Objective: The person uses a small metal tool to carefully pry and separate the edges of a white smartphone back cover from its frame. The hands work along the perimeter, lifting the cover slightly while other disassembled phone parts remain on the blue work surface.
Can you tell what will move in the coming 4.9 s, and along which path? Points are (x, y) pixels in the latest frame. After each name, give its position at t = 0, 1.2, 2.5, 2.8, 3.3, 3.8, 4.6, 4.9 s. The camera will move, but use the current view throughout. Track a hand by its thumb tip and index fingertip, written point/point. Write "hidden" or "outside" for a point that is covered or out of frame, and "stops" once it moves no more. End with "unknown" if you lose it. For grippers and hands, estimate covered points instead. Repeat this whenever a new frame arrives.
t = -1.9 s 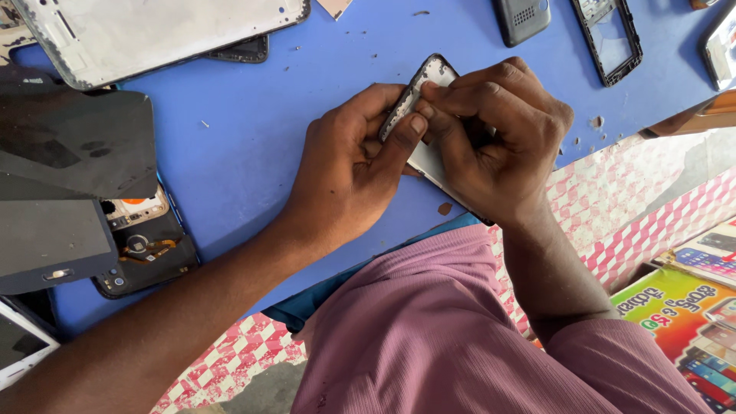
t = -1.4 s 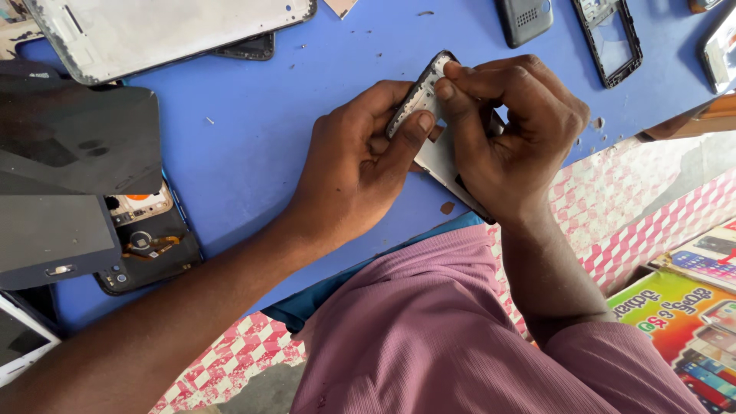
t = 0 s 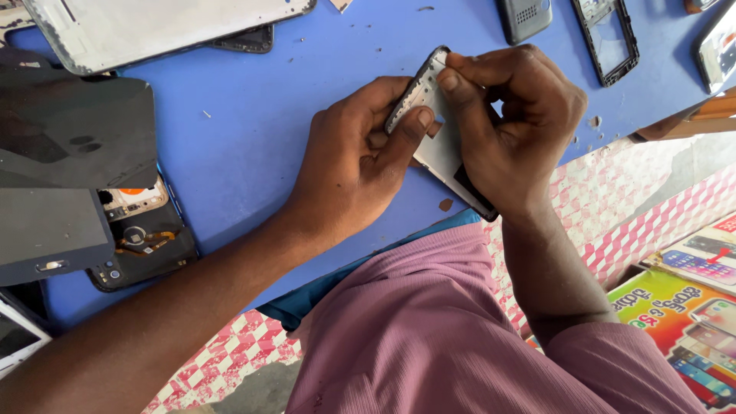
right hand: (450, 67)/(461, 70) (453, 67)/(463, 75) (439, 74)/(449, 73) (448, 71)/(457, 67) (447, 82)/(452, 66) (453, 78)/(462, 73) (446, 70)/(461, 64) (443, 77)/(453, 72)

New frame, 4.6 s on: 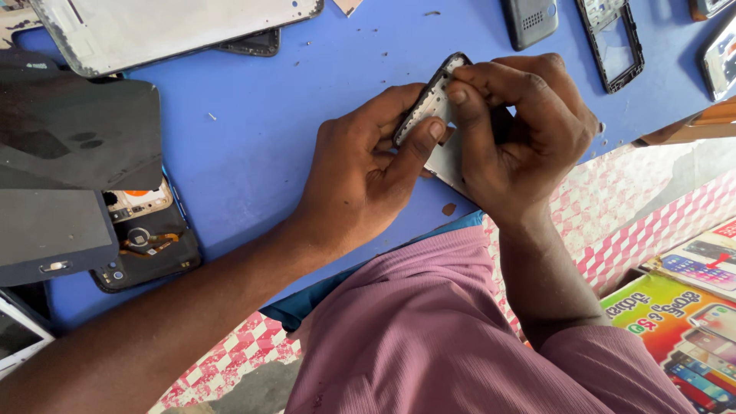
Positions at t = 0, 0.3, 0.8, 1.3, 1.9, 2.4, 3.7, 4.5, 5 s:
right hand: (454, 76)/(470, 70) (450, 83)/(461, 78) (456, 82)/(464, 76) (456, 81)/(465, 75) (453, 86)/(463, 80) (455, 75)/(470, 73) (451, 85)/(459, 76) (451, 85)/(462, 82) (445, 91)/(459, 79)

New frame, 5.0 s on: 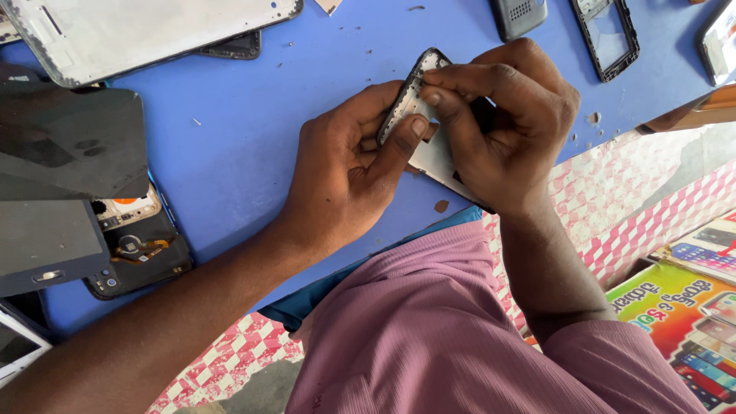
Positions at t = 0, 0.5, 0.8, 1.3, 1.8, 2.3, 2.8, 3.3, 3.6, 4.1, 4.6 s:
small thin metal tool: (422, 83) (427, 74) (424, 88) (419, 92) (430, 80) (426, 76) (434, 70) (431, 64) (433, 65) (456, 67) (437, 71)
right hand: (430, 87)/(442, 74) (442, 83)/(449, 74) (430, 88)/(440, 77) (430, 93)/(438, 83) (437, 85)/(446, 74) (434, 79)/(446, 66) (439, 74)/(452, 63) (439, 73)/(449, 61) (438, 79)/(445, 62) (460, 77)/(475, 60) (451, 64)/(459, 54)

